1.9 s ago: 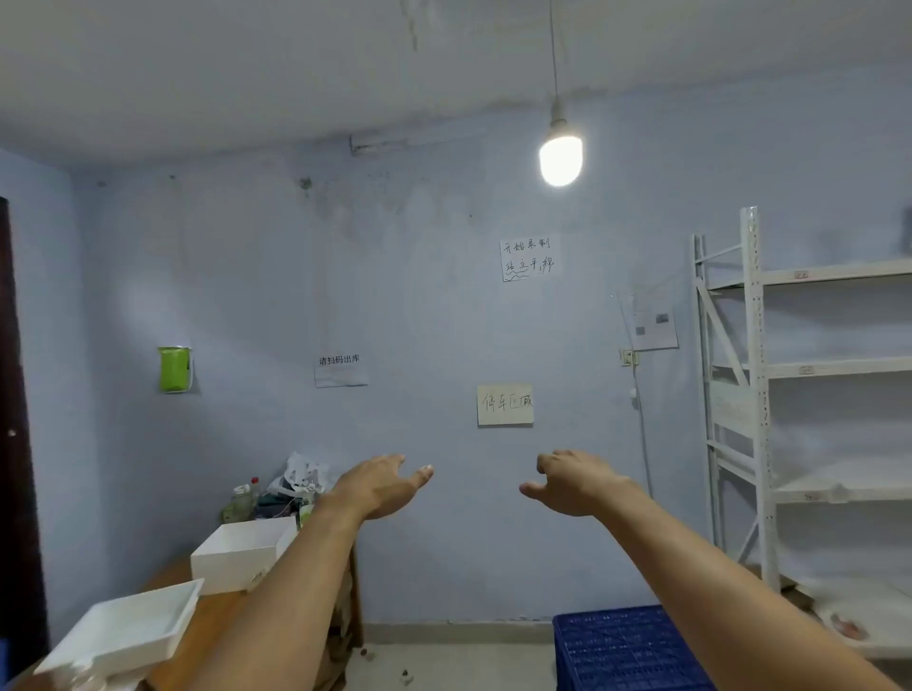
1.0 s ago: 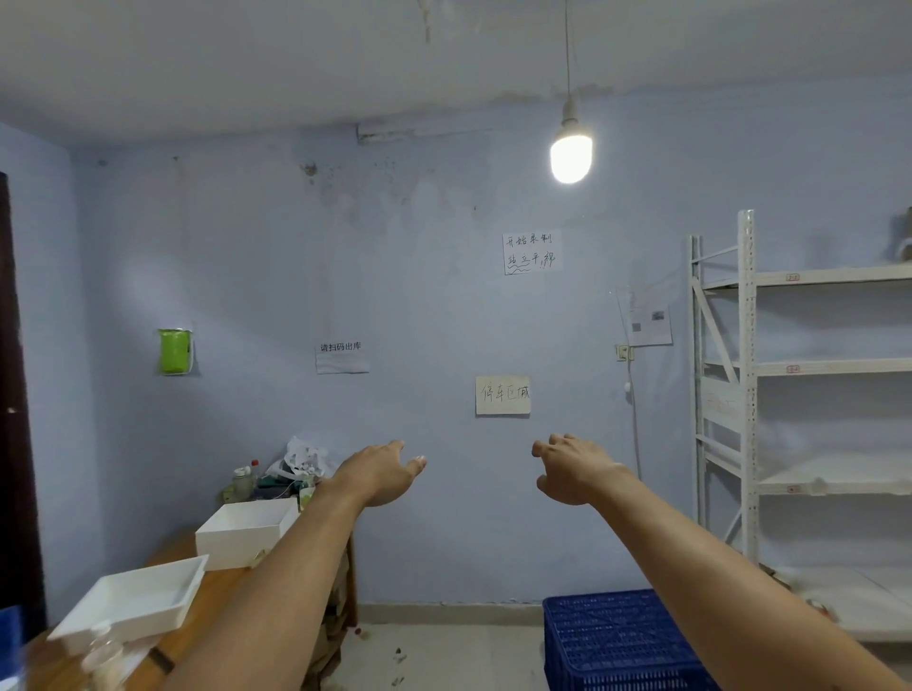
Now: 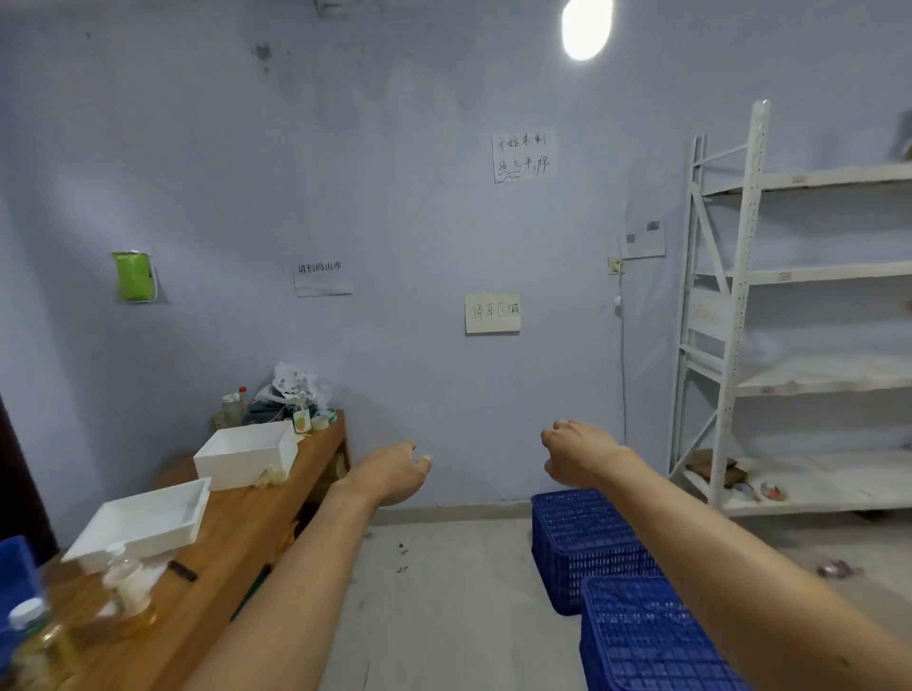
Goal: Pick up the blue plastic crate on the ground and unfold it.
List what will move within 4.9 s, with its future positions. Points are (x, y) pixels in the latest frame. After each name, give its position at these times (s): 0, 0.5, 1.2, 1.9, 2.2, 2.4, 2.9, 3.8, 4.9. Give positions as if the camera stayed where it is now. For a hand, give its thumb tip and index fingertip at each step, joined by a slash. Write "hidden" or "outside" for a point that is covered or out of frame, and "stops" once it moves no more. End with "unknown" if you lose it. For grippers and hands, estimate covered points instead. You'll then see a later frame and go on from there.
left hand: (427, 453)/(409, 440) (539, 604)/(519, 589) outside outside outside outside outside outside outside
right hand: (554, 452)/(553, 447) (639, 616)/(643, 605) outside outside outside outside outside outside outside

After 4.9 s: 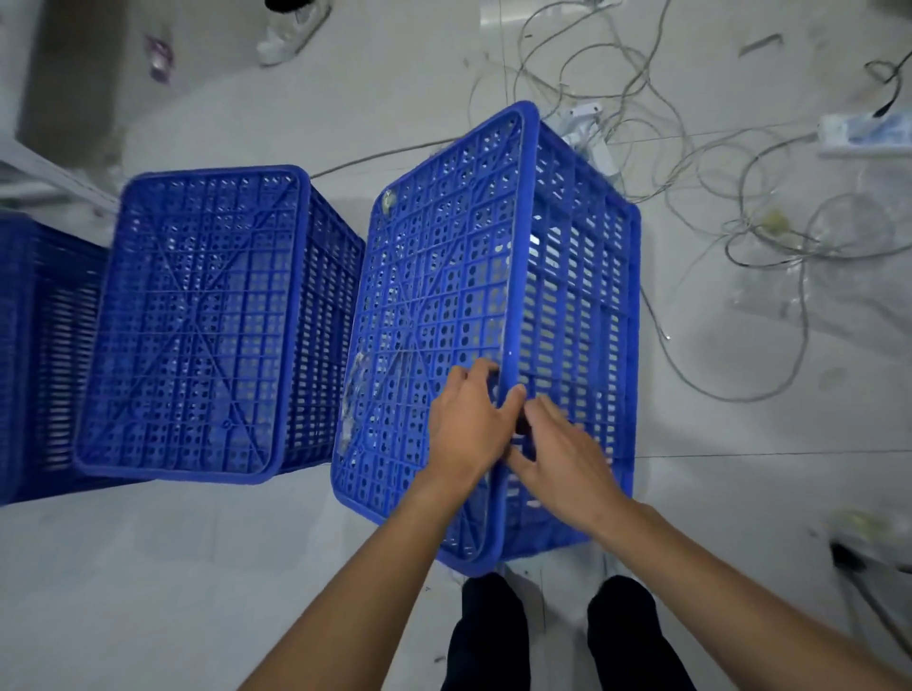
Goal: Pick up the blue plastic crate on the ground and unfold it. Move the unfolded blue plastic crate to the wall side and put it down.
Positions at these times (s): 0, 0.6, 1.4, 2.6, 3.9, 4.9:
blue perforated plastic crate: (487, 335) (463, 331) (561, 351) (518, 350) (473, 358) (538, 401)
left hand: (521, 381)/(495, 367) (382, 369)/(360, 353) (457, 396)/(445, 390) (462, 379)/(440, 386) (353, 378)/(339, 367) (243, 424)/(237, 437)
right hand: (497, 440)/(511, 417) (552, 385)/(563, 414) (681, 366)/(667, 418) (443, 428)/(459, 426) (583, 325)/(592, 319) (820, 254)/(823, 246)

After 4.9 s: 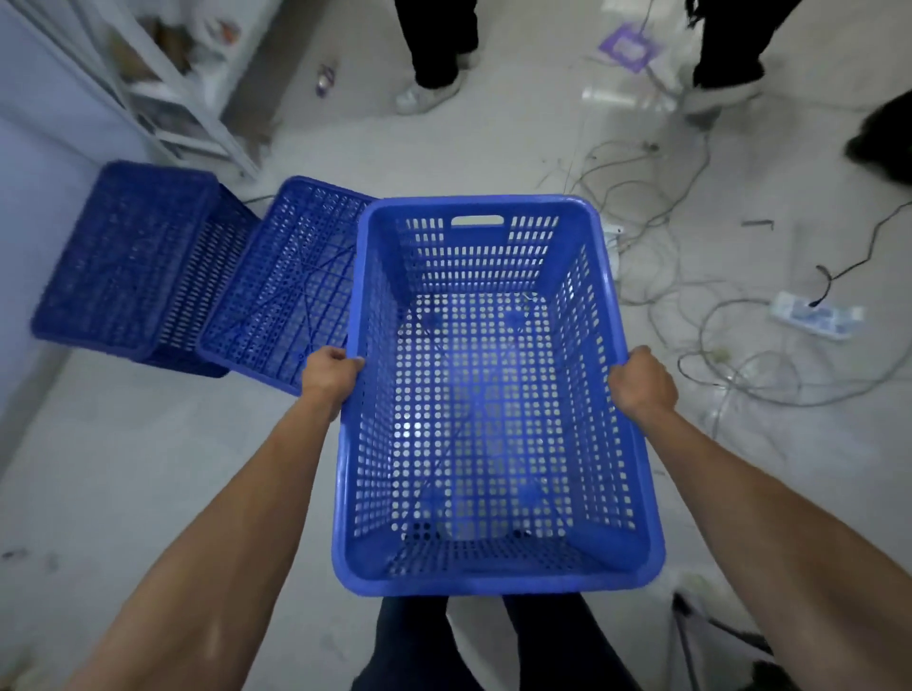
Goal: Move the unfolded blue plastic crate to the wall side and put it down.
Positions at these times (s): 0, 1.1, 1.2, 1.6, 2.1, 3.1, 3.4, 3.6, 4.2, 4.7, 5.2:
blue perforated plastic crate: (492, 399) outside outside outside outside outside outside outside outside outside outside
left hand: (363, 356)/(355, 361) outside outside outside outside outside (8, 540)/(7, 542) outside/(5, 543) outside outside outside
right hand: (623, 370)/(632, 367) (74, 381)/(96, 366) (9, 389)/(28, 377) outside outside outside outside outside (19, 509)/(25, 507) (54, 483)/(44, 486) (46, 460)/(31, 454)

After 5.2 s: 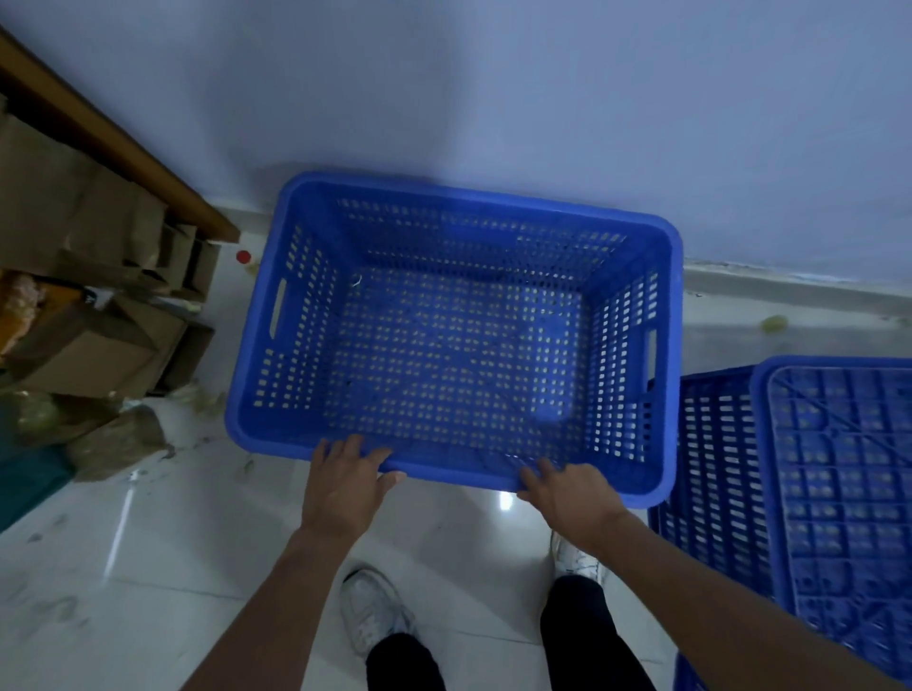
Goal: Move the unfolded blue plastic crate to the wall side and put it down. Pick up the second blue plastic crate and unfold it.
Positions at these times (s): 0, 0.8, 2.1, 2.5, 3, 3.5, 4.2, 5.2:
blue perforated plastic crate: (459, 339) (464, 315) (517, 265) stops
right hand: (543, 523)/(550, 497) (561, 486)/(563, 460) unknown

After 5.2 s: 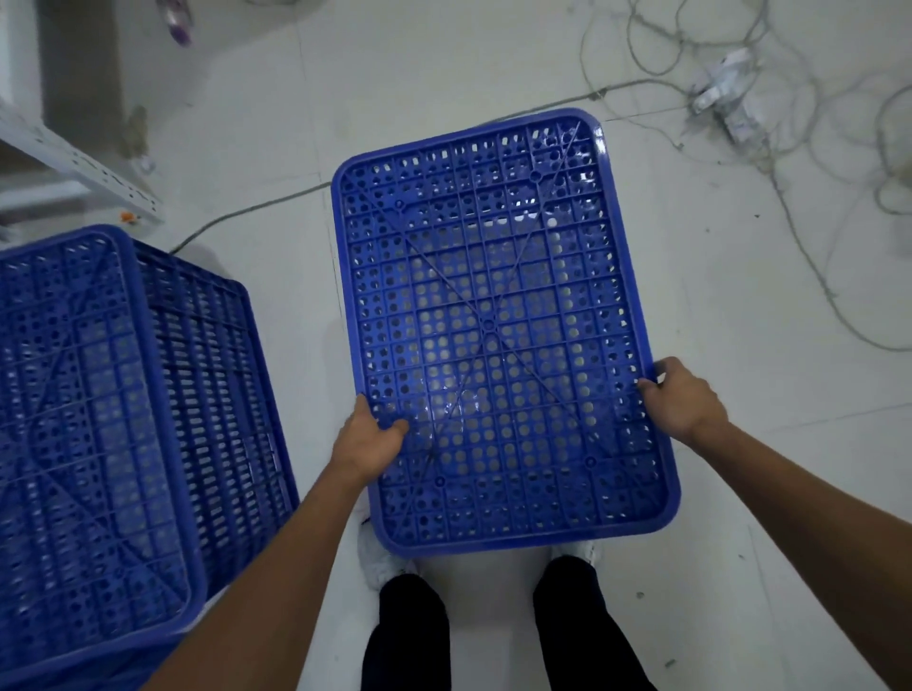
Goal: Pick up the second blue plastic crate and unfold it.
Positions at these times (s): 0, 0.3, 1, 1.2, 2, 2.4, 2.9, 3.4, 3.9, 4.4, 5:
dark blue perforated plastic crate: (499, 335) (510, 332) (450, 343) (424, 350) (377, 355) (463, 342) (513, 330) (447, 348) (415, 360) (422, 363) (438, 352)
left hand: (406, 418)/(369, 393) (426, 424)/(392, 405) (485, 381)/(459, 366) (381, 389)/(356, 386) (250, 429)/(238, 429) (343, 409)/(338, 407) (417, 428)/(411, 398) (374, 388)/(379, 384) (298, 392)/(276, 404) (284, 416)/(276, 417) (307, 409)/(297, 409)
right hand: (640, 377)/(654, 375) (658, 375)/(674, 377) (477, 420)/(480, 415) (435, 424)/(445, 399) (456, 391)/(481, 427) (566, 383)/(572, 428) (635, 376)/(649, 437) (440, 439)/(458, 439) (292, 480)/(339, 440) (472, 396)/(499, 378) (552, 328)/(577, 301)

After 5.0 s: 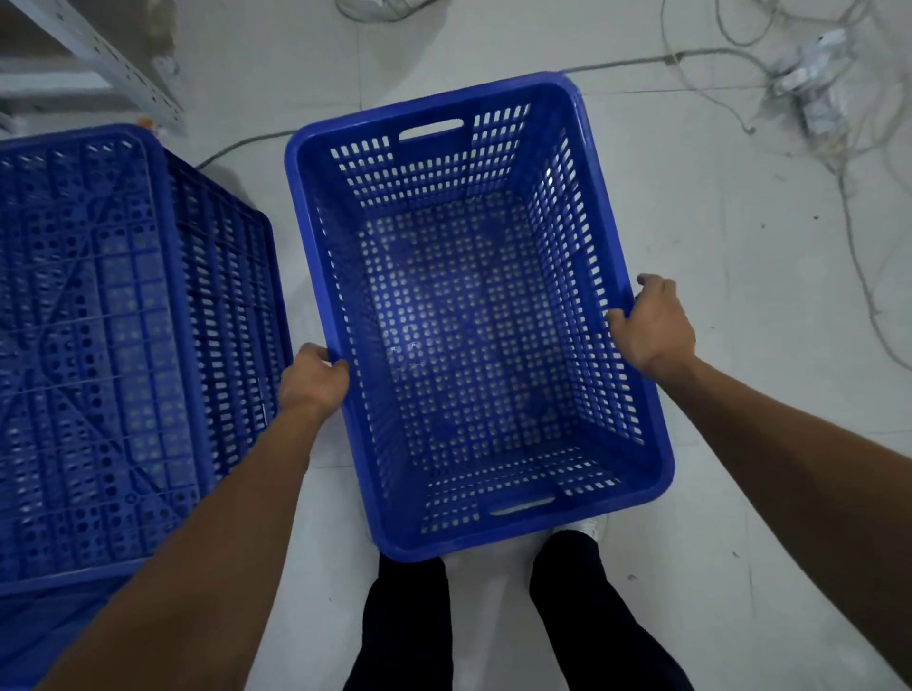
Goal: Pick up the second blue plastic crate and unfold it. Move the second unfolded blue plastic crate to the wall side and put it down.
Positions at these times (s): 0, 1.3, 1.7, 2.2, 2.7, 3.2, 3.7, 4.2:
dark blue perforated plastic crate: (477, 316) (606, 414) outside hidden hidden hidden hidden outside
left hand: (341, 358)/(329, 357) (304, 364)/(275, 370) unknown
right hand: (614, 307)/(642, 282) (849, 293)/(861, 298) outside unknown

